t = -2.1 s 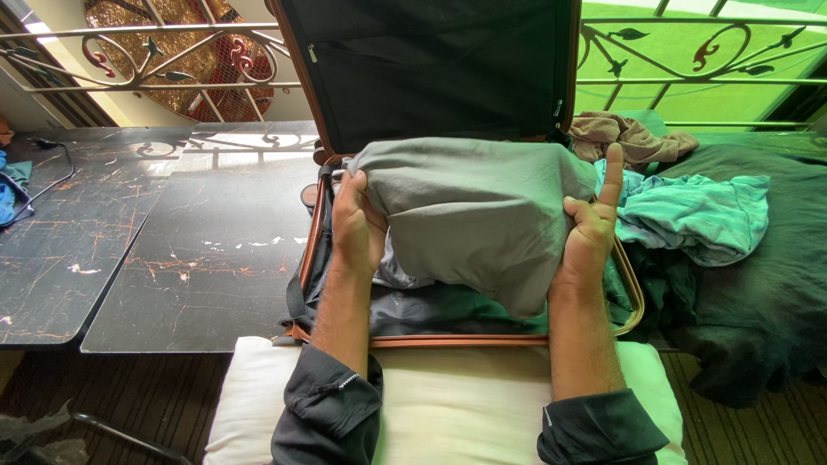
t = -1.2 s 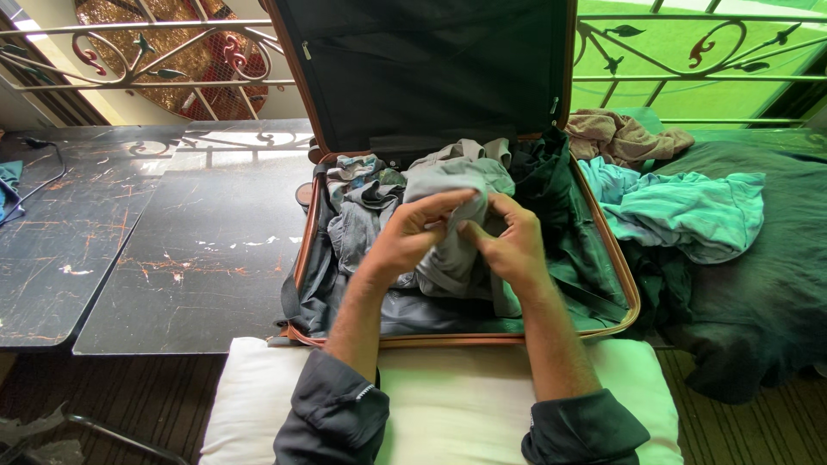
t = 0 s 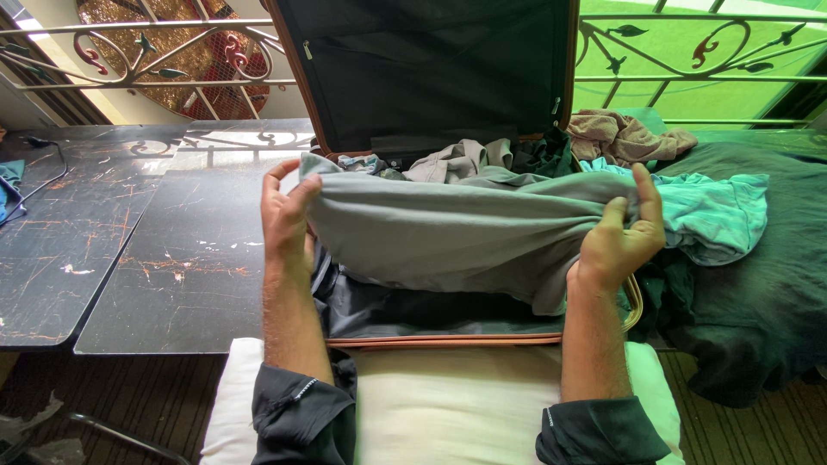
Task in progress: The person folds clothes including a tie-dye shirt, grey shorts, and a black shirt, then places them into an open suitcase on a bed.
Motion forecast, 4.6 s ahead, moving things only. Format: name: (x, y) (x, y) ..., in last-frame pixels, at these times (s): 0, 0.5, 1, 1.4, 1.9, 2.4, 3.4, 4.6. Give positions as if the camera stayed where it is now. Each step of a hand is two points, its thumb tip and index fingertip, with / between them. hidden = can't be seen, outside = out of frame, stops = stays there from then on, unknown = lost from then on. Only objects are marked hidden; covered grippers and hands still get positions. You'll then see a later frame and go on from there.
grey garment: (459, 235) (445, 262) (471, 247) (452, 250) (459, 252) (447, 253) (467, 243) (477, 257)
left hand: (315, 180)/(298, 162) (315, 195)/(310, 182) (345, 266)/(319, 204) (303, 192)/(309, 172) (327, 215)/(326, 193) (316, 186)/(315, 188) (344, 179)/(353, 200) (468, 227)/(481, 231)
right hand: (615, 201)/(637, 166) (591, 203)/(593, 189) (618, 200)/(643, 154) (604, 213)/(610, 172) (607, 205)/(608, 187) (563, 258)/(572, 231) (606, 189)/(603, 195) (482, 224)/(505, 169)

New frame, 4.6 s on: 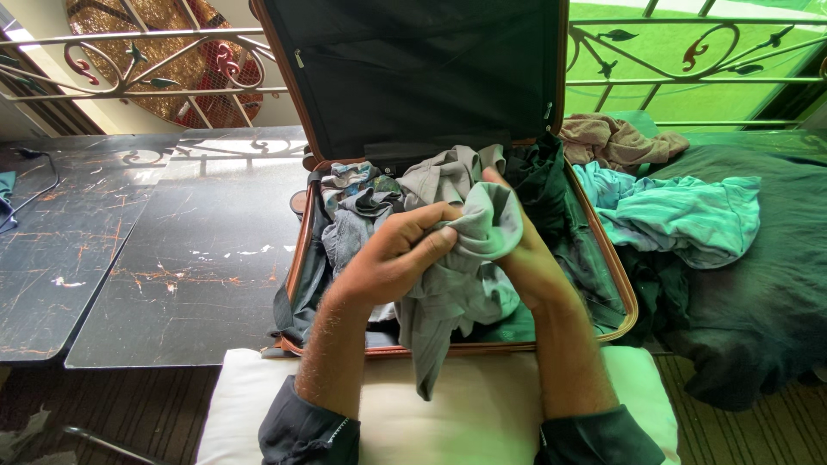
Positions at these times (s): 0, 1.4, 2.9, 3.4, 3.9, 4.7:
grey garment: (468, 265) (445, 236) (464, 249) (441, 257) (468, 251) (436, 252)
left hand: (457, 236)/(470, 239) (356, 188)/(352, 169) (395, 236)/(383, 223) (381, 209)/(398, 213) (382, 208)/(378, 165) (392, 213)/(407, 214)
right hand: (473, 232)/(495, 176) (530, 176)/(538, 158) (512, 212)/(518, 174) (512, 237)/(520, 213) (530, 190)/(545, 165) (479, 278)/(479, 177)

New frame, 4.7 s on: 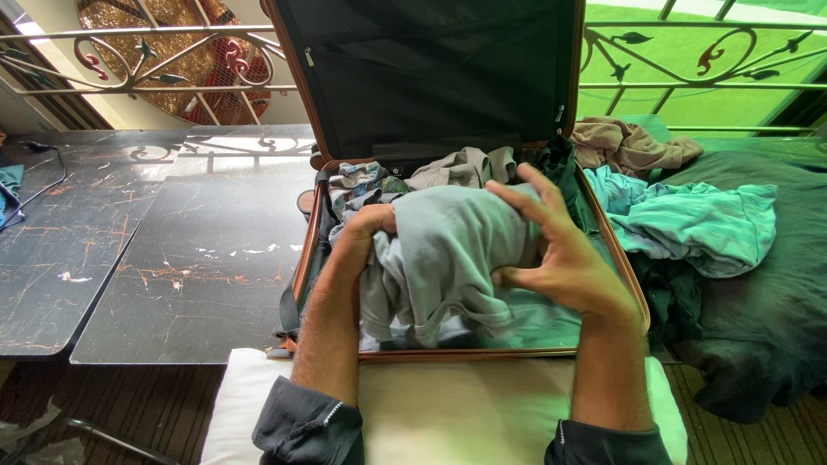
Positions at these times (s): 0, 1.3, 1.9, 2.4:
grey garment: (446, 256) (446, 216) (474, 233) (482, 255)
left hand: (401, 214)/(416, 215) (408, 198)/(424, 177) (450, 208)/(454, 191) (474, 291)/(484, 241)
right hand: (491, 284)/(494, 180) (478, 221)/(466, 211) (481, 255)/(483, 210) (497, 252)/(513, 214)

